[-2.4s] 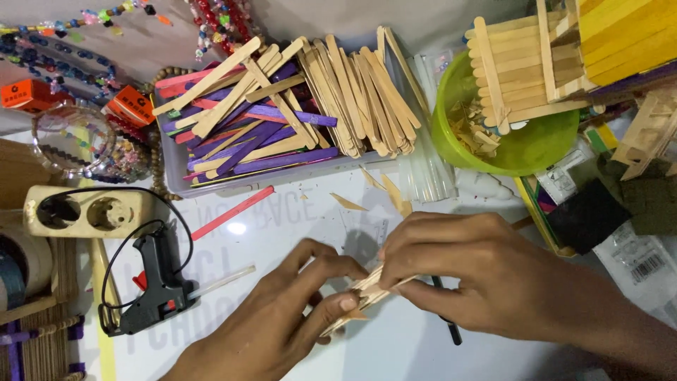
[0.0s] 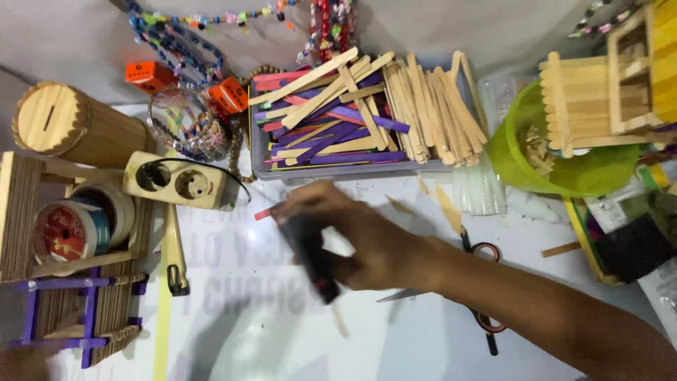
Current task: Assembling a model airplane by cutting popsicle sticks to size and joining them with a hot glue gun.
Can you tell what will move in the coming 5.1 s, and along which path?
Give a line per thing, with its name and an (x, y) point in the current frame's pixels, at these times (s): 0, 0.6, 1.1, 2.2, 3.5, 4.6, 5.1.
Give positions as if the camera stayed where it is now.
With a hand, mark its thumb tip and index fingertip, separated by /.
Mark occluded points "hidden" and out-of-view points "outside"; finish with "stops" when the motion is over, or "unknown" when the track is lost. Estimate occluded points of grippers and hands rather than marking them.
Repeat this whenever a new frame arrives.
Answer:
black hot glue gun: (309, 252) (580, 243) (512, 257) (505, 237) (515, 257) (521, 242) (482, 267)
popsicle stick airplane body: hidden (423, 288) (420, 273) (410, 269) (398, 251) (415, 256) (393, 241)
pointed wooden wing piece: hidden (434, 258) (406, 261) hidden hidden (378, 244) (356, 216)
left hand: (39, 329)/(67, 319) (416, 282)/(413, 268) (405, 286)/(387, 282) (406, 280)/(405, 271) (390, 265)/(377, 257) (378, 259)/(379, 257) (361, 245)/(357, 248)
right hand: (309, 255)/(289, 238) (485, 263)/(501, 224) (426, 271)/(415, 248) (429, 263)/(434, 246) (475, 291)/(474, 256) (452, 251)/(478, 245) (477, 312)/(452, 260)

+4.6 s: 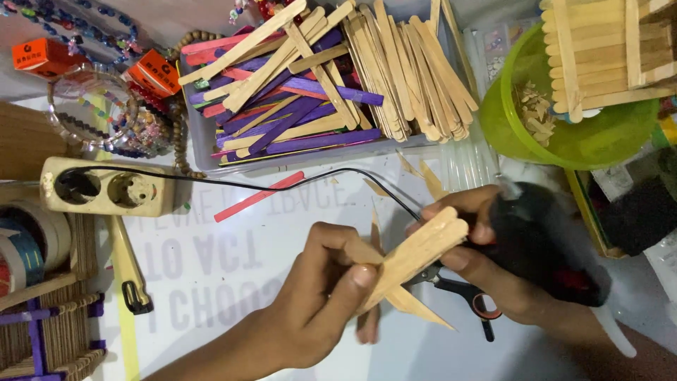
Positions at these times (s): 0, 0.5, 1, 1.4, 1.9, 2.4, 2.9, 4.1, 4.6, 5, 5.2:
black hot glue gun: (542, 246) (500, 290) (493, 296) (493, 297) (499, 293) (497, 294) (497, 294) (436, 315) (347, 285) (389, 259) (389, 259)
popsicle stick airplane body: (407, 260) (380, 243) (385, 247) (389, 249) (388, 249) (388, 249) (388, 251) (35, 215) (303, 239) (384, 332) (387, 313)
pointed wooden wing piece: (362, 252) (334, 216) (338, 227) (340, 233) (339, 229) (339, 227) (339, 227) hidden (240, 175) (406, 272) (456, 272)
left hand: (362, 272)/(363, 265) (341, 253)/(337, 253) (342, 263)/(338, 257) (343, 266)/(339, 262) (342, 264)/(340, 261) (344, 263)/(342, 260) (344, 263)/(342, 262) (114, 261)/(82, 271) (263, 242)/(256, 232) (379, 298)/(364, 303) (371, 286)/(371, 283)
right hand: (452, 248)/(483, 240) (488, 341)/(452, 262) (490, 354)/(447, 274) (485, 353)/(459, 280) (497, 349)/(464, 280) (487, 348)/(468, 277) (495, 346)/(482, 281) (418, 275)/(421, 272) (404, 289)/(364, 272) (391, 309)/(373, 247) (419, 288)/(411, 271)

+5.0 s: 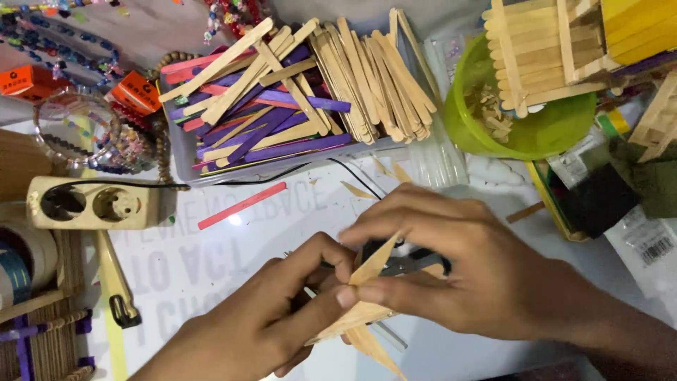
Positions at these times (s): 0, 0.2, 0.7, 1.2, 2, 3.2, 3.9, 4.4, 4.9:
popsicle stick airplane body: (358, 315) (359, 298) (357, 289) (349, 287) (348, 288) (350, 289) (356, 292) (358, 285) (357, 286)
pointed wooden wing piece: (376, 259) (414, 252) (462, 284) (446, 289) (447, 297) (442, 279) (431, 284) (389, 283) (386, 291)
left hand: (354, 287)/(341, 293) (345, 276)/(348, 275) (346, 285)/(364, 280) (335, 289)/(362, 275) (339, 286)/(366, 280) (336, 282)/(366, 280) (337, 290)/(366, 288) (342, 295)/(368, 281) (341, 303)/(369, 280)
right hand: (360, 292)/(342, 237) (383, 269)/(375, 255) (428, 285)/(416, 273) (406, 299)/(399, 276) (409, 311)/(403, 284) (413, 289)/(406, 273) (407, 303)/(410, 282) (433, 295)/(400, 287) (415, 300)/(393, 288)

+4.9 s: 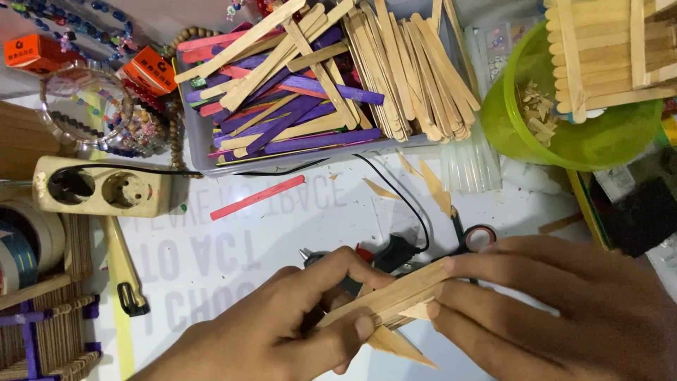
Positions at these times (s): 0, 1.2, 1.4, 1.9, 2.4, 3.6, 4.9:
popsicle stick airplane body: (385, 301) (384, 297) (383, 293) (384, 293) (384, 298) (388, 300) (365, 249)
pointed wooden wing piece: (419, 310) (412, 299) (414, 299) (419, 300) (424, 300) (428, 302) (432, 230)
left hand: (367, 318)/(395, 291) (372, 297)/(389, 295) (370, 291)/(390, 287) (372, 290)/(392, 288) (373, 297)/(394, 292) (372, 301)/(394, 295) (329, 263)/(367, 240)
right hand: (453, 324)/(427, 308) (448, 317)/(425, 289) (439, 321)/(423, 288) (436, 307)/(428, 287) (446, 313)/(426, 284) (448, 314)/(435, 298) (376, 273)/(386, 238)

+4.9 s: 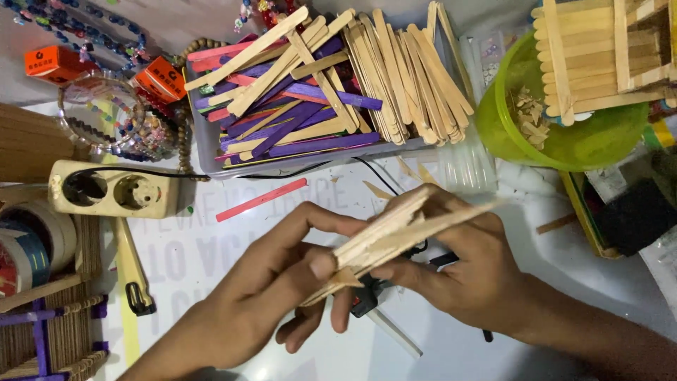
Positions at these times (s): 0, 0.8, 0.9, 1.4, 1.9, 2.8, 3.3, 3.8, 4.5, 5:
popsicle stick airplane body: (365, 246) (372, 234) (373, 237) (364, 218) (376, 224) (377, 240) (379, 255) (383, 261) (388, 257) (382, 263)
pointed wooden wing piece: (428, 228) (446, 229) (444, 235) (433, 225) (448, 222) (419, 223) (415, 231) (406, 228) (420, 246) (404, 261)
left hand: (331, 257)/(367, 237) (339, 259)/(368, 220) (341, 260)/(374, 227) (335, 251)/(352, 210) (360, 267)/(367, 214) (373, 270)/(387, 222) (374, 279)/(396, 235) (369, 280)/(403, 237) (373, 279)/(368, 229) (360, 269)/(357, 270)
right hand: (376, 270)/(386, 236) (386, 253)/(394, 225) (393, 245)/(394, 231) (554, 154)/(543, 131) (413, 225)/(419, 206) (412, 234)/(406, 190) (402, 262)/(409, 205) (432, 221)/(411, 212) (429, 246)/(412, 213) (415, 257)/(408, 225)

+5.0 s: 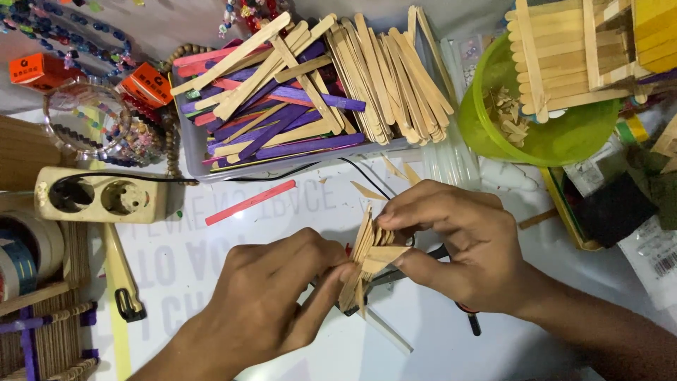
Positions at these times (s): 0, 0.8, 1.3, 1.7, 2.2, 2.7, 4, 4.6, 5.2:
black hot glue gun: (344, 291) (344, 291) (344, 291) (344, 291) (344, 291) (344, 291) (395, 307) (455, 295) (440, 290)
popsicle stick airplane body: (364, 259) (362, 251) (355, 249) (357, 262) (352, 275) (352, 281) (273, 197) (323, 254) (332, 261)
pointed wooden wing piece: (385, 256) (407, 230) (399, 239) (408, 224) (425, 248) (429, 253) (289, 147) (378, 217) (378, 236)
left hand: (342, 265)/(339, 266) (354, 319)/(352, 228) (356, 281)/(359, 239) (357, 294)/(356, 250) (361, 298)/(365, 261) (362, 302)/(365, 266) (277, 221)/(263, 171) (324, 270)/(336, 234) (331, 286)/(334, 251)
right hand: (396, 252)/(388, 221) (408, 240)/(407, 208) (403, 253)/(414, 220) (408, 264)/(412, 213) (404, 258)/(397, 246) (403, 265)/(394, 250) (404, 307)/(386, 245) (428, 329)/(436, 272) (429, 296)/(426, 302)

